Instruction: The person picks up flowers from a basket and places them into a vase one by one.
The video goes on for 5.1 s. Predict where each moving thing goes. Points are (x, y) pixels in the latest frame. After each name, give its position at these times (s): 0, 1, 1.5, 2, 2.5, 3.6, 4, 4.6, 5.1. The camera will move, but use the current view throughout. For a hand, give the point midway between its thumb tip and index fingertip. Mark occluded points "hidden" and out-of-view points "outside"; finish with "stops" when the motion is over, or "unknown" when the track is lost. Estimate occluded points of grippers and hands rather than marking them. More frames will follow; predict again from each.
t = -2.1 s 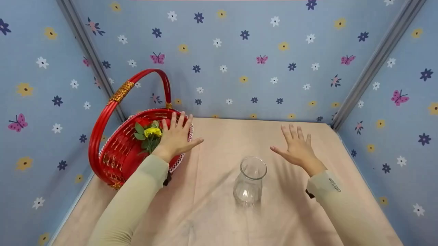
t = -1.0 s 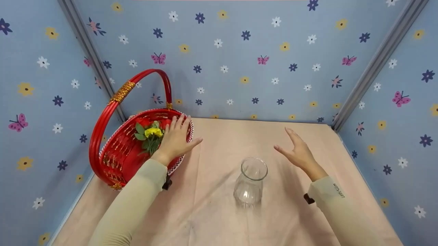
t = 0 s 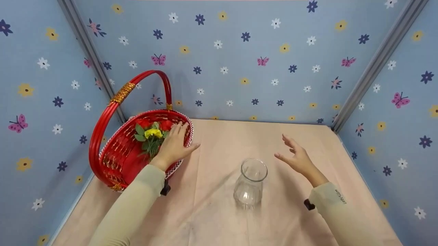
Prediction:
red wicker basket: (136, 148) (136, 148) (136, 148) (136, 148) (136, 148) (138, 149) (138, 149) (144, 147) (156, 145)
left hand: (188, 130) (187, 137) (188, 140) (187, 141) (186, 143) (182, 147) (183, 147) (187, 149) (192, 153)
right hand: (274, 141) (268, 155) (266, 161) (264, 166) (261, 171) (252, 178) (251, 181) stops

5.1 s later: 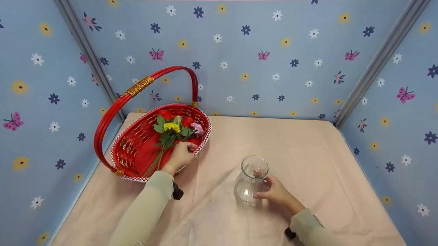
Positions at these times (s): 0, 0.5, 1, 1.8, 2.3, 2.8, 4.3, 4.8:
red wicker basket: (155, 142) (163, 142) (170, 141) (176, 141) (180, 141) stops
left hand: (192, 150) (194, 153) (197, 158) (196, 164) (194, 168) (192, 171) (176, 146) (175, 145)

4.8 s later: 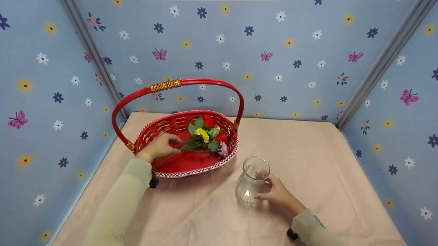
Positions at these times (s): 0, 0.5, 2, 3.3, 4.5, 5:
pink carnation: (208, 152) (208, 152) (207, 153) (220, 142) (229, 132) (232, 128)
left hand: (177, 144) (180, 147) (181, 154) (192, 146) (210, 141) (214, 139)

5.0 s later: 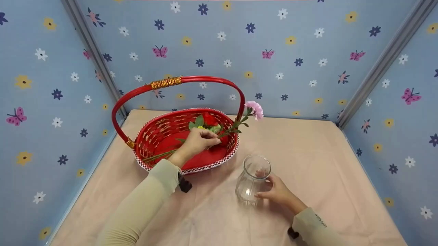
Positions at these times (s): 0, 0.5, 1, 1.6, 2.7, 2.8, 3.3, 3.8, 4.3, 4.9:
pink carnation: (236, 126) (236, 120) (236, 117) (239, 113) (252, 115) (253, 117) (252, 122) (255, 127) (255, 131) (257, 138)
left hand: (215, 137) (221, 137) (227, 139) (233, 133) (245, 135) (245, 135) (246, 138) (250, 140) (251, 146) (253, 151)

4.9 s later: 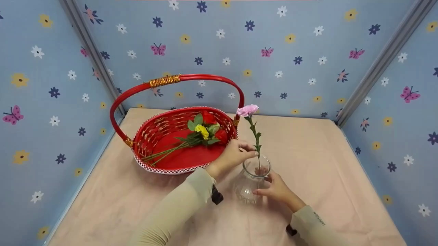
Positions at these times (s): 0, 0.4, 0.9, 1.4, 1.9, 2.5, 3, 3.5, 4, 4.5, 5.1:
left hand: (252, 150) (250, 149) (240, 147) (227, 142) (214, 139) (202, 138) (191, 136) (183, 137) (180, 136) (182, 135) (178, 137)

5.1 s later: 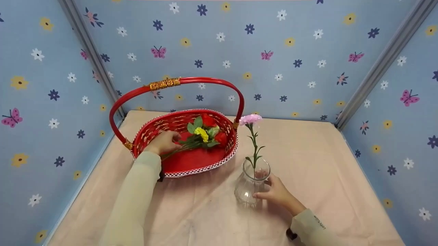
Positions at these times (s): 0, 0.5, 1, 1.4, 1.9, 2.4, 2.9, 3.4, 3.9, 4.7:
yellow carnation: (196, 137) (196, 137) (196, 137) (196, 136) (195, 137) (197, 136) (199, 133) (206, 130) (213, 128) (205, 118)
left hand: (177, 140) (173, 143) (172, 144) (174, 142) (173, 141) (173, 140) (176, 136) (184, 134) (192, 133) (197, 134)

